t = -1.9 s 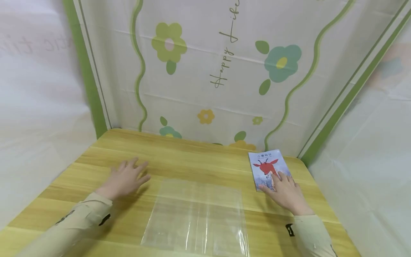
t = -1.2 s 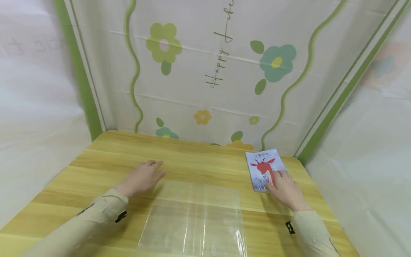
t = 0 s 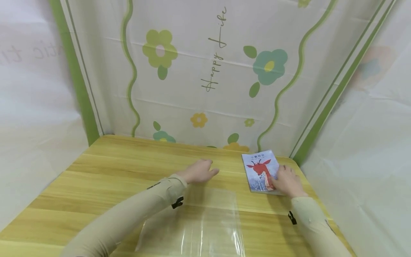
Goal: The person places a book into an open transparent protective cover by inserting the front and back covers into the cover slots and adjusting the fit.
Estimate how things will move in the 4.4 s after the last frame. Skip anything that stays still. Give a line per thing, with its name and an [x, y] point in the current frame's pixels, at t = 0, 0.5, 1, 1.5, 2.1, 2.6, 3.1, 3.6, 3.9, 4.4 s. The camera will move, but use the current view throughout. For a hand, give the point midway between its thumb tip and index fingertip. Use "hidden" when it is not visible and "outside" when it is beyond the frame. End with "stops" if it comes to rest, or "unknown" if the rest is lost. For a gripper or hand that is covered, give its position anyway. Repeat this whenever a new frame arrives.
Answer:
left hand: [215, 166] [230, 175] [232, 168] [240, 174] [245, 176] [245, 175] [245, 175] [246, 175] stops

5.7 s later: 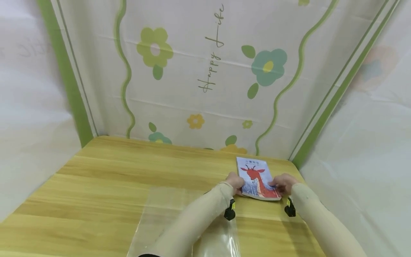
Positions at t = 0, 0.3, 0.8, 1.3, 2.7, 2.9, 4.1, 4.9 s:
paperback book with red deer cover: [257, 178] [256, 179] [256, 180] [258, 179] [255, 179] [255, 177] [239, 189] [226, 198]
left hand: [243, 184] [243, 184] [242, 184] [244, 183] [240, 185] [238, 185] [222, 196] [206, 210]
right hand: [273, 186] [273, 187] [273, 187] [274, 187] [274, 189] [274, 188] [259, 200] [245, 208]

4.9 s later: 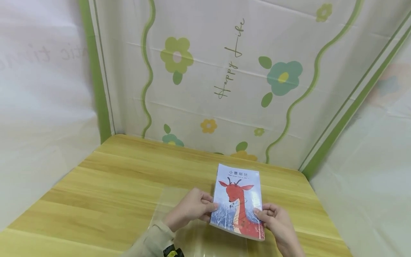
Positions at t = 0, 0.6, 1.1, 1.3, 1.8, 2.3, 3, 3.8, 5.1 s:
paperback book with red deer cover: [238, 201] [229, 208] [224, 217] [224, 218] [225, 216] [225, 215] [226, 216] [226, 218] [224, 221]
left hand: [219, 210] [209, 221] [203, 234] [204, 234] [204, 229] [204, 228] [204, 229] [203, 230] [206, 215]
right hand: [256, 211] [247, 217] [243, 227] stops

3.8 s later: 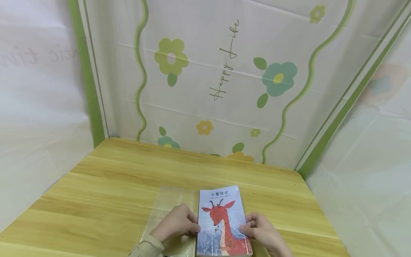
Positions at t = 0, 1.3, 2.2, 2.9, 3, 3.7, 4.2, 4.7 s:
left hand: [199, 234] [202, 218] [205, 221] [202, 230] [199, 229] [170, 218] [172, 218] [174, 221]
right hand: [241, 229] [241, 230] [241, 236] [246, 230] [245, 229] [231, 213] [228, 206] [229, 208]

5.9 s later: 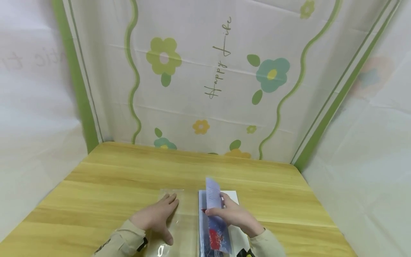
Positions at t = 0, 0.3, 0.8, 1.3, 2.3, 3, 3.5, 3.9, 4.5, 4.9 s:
right hand: [214, 204] [211, 203] [205, 205] [202, 206] [201, 209] [201, 211] [198, 212] stops

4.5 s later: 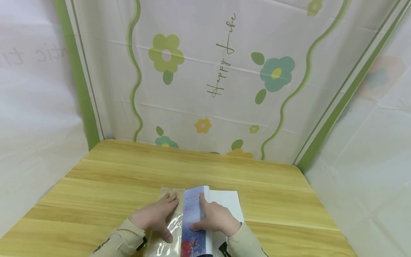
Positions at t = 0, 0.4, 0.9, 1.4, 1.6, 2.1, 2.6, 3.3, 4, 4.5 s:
right hand: [196, 212] [196, 212] [196, 212] [195, 211] [195, 210] [195, 211] [192, 204] [194, 213] stops

